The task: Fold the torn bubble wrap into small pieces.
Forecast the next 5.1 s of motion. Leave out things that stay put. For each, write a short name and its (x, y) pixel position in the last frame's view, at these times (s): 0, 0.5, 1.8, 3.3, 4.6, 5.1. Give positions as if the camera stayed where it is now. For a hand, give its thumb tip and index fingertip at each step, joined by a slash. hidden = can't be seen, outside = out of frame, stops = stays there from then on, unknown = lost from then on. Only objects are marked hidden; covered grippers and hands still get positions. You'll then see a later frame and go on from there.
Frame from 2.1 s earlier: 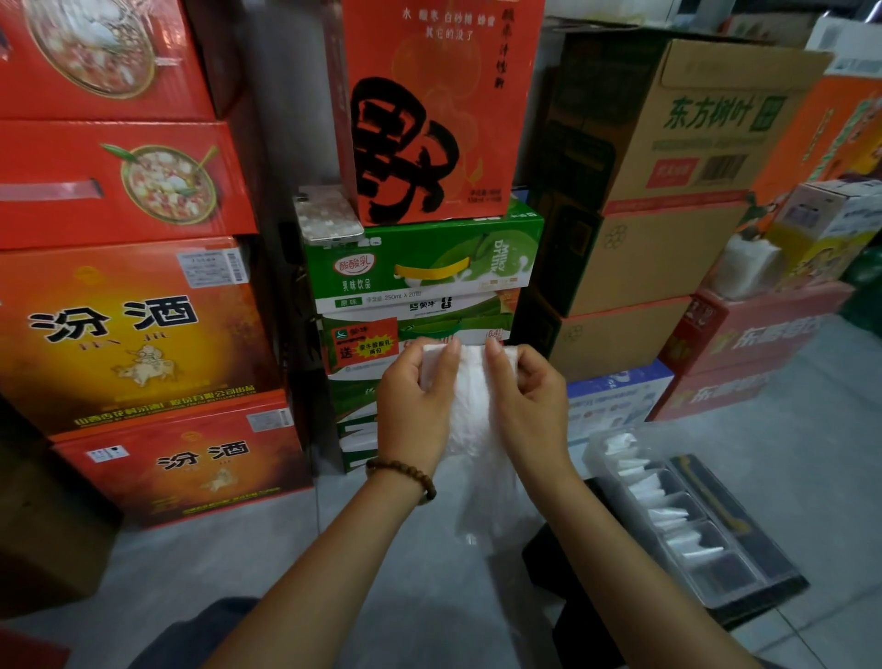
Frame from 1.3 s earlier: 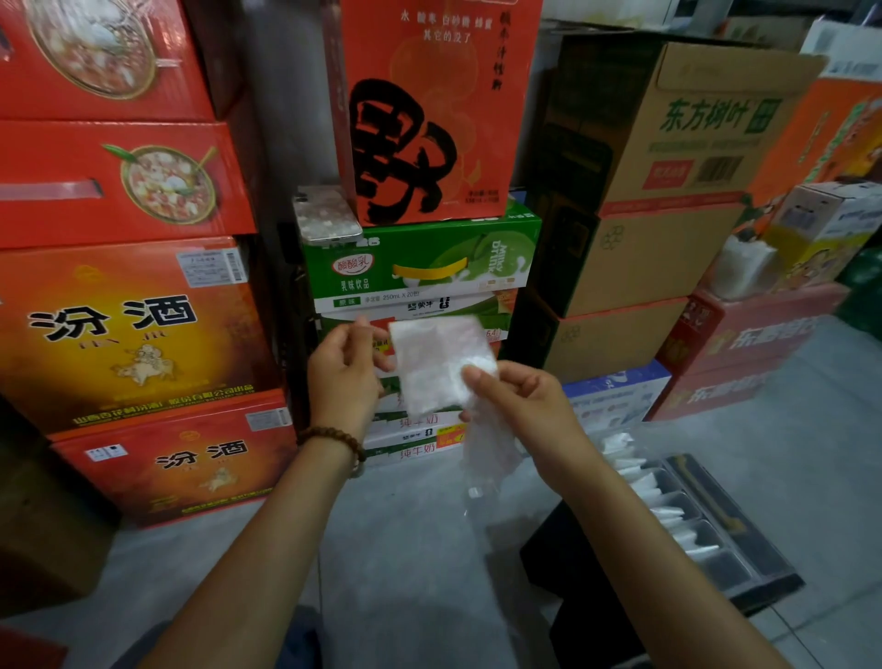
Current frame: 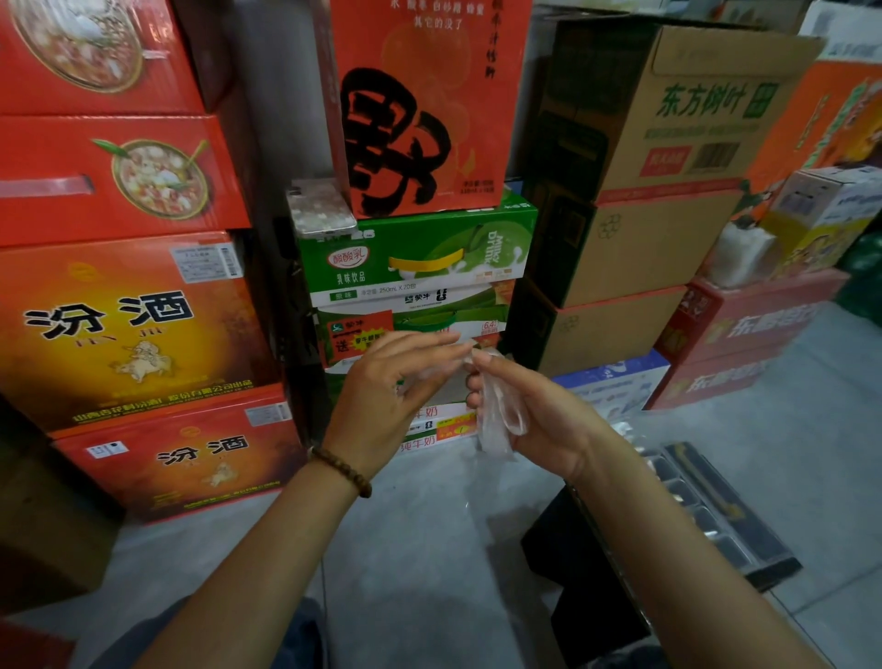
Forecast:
translucent white bubble wrap piece: (491, 393) (442, 396) (437, 359) (431, 353) (466, 336) (463, 339)
left hand: (457, 359)/(466, 329) (431, 341)/(449, 354) (465, 367)/(451, 352) (440, 369)/(430, 352) (437, 342)/(436, 356) (452, 337)/(461, 337)
right hand: (472, 358)/(459, 367) (464, 379)/(470, 371) (468, 359)/(466, 365) (480, 343)/(433, 350) (484, 341)/(467, 345) (481, 344)/(465, 347)

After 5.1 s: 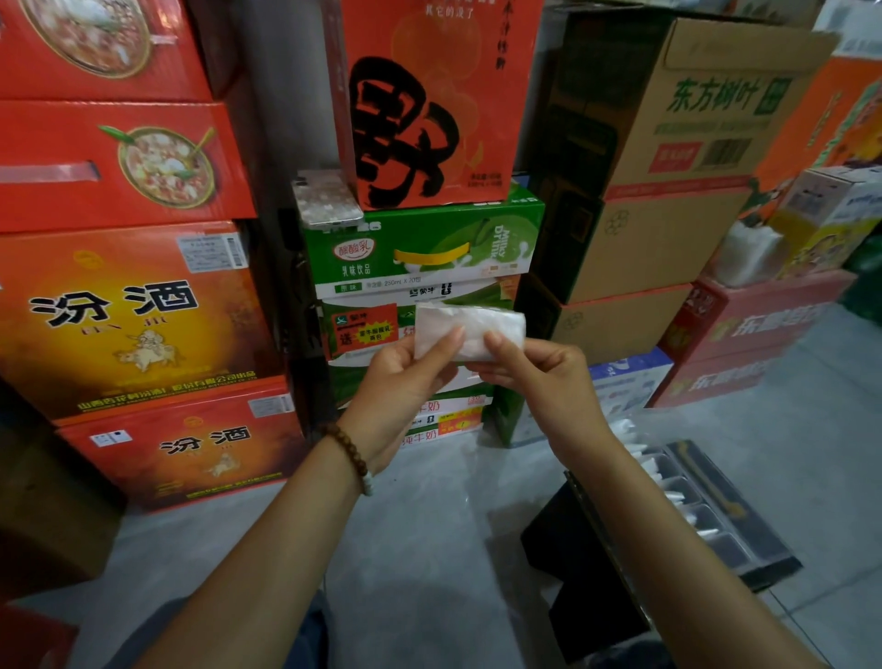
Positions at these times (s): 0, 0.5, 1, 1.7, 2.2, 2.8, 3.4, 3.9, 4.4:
translucent white bubble wrap piece: (470, 332) (465, 337) (455, 332) (440, 334) (446, 337) (478, 360) (473, 361) (478, 403) (466, 351)
left hand: (459, 330)/(468, 331) (467, 327)/(465, 329) (459, 324)/(453, 324) (451, 325)/(447, 321) (463, 330)/(452, 323) (457, 319)/(474, 337) (438, 323)/(449, 334) (482, 373)/(487, 385) (455, 347)/(458, 344)
right hand: (488, 337)/(472, 341) (484, 338)/(465, 354) (480, 346)/(464, 347) (475, 356)/(481, 338) (508, 321)/(505, 325) (498, 327)/(497, 351) (510, 326)/(480, 344) (495, 345)/(491, 387) (483, 366)/(511, 334)

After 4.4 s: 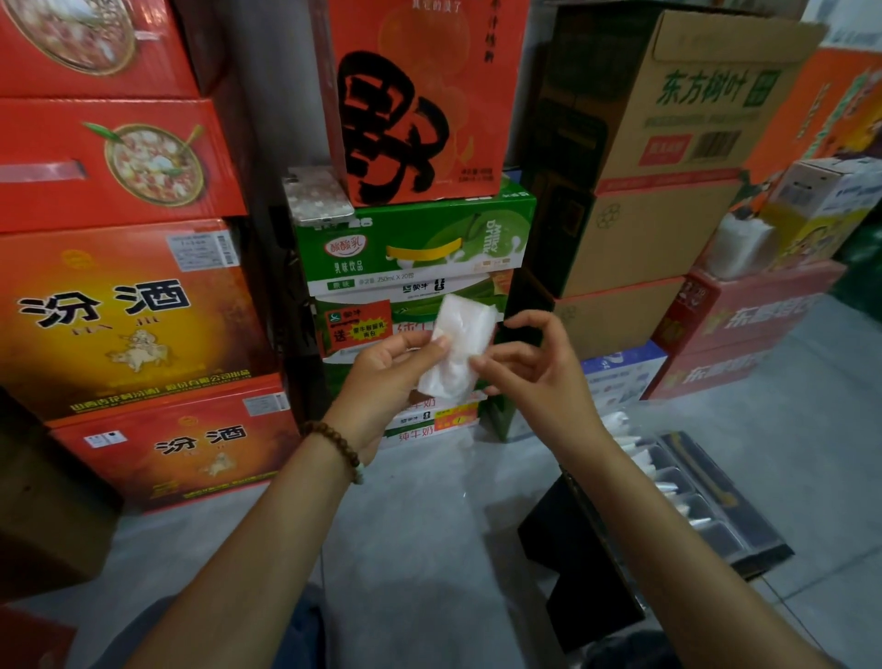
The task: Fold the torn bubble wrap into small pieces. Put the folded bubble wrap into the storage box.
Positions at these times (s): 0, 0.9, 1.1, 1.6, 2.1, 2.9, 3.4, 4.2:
translucent white bubble wrap piece: (458, 345) (459, 363) (455, 366) (466, 351) (464, 337) (487, 356) (629, 413) (698, 529)
left hand: (447, 341)/(450, 339) (450, 361)/(458, 346) (450, 351)/(450, 342) (453, 342)/(447, 347) (450, 329)/(464, 335) (467, 342)/(467, 347) (618, 431)/(615, 412) (695, 536)/(697, 522)
right hand: (474, 359)/(502, 327) (472, 365)/(472, 339) (472, 363)/(469, 357) (467, 358)/(458, 350) (470, 345)/(454, 338) (504, 349)/(493, 346) (649, 403)/(644, 406) (713, 534)/(709, 538)

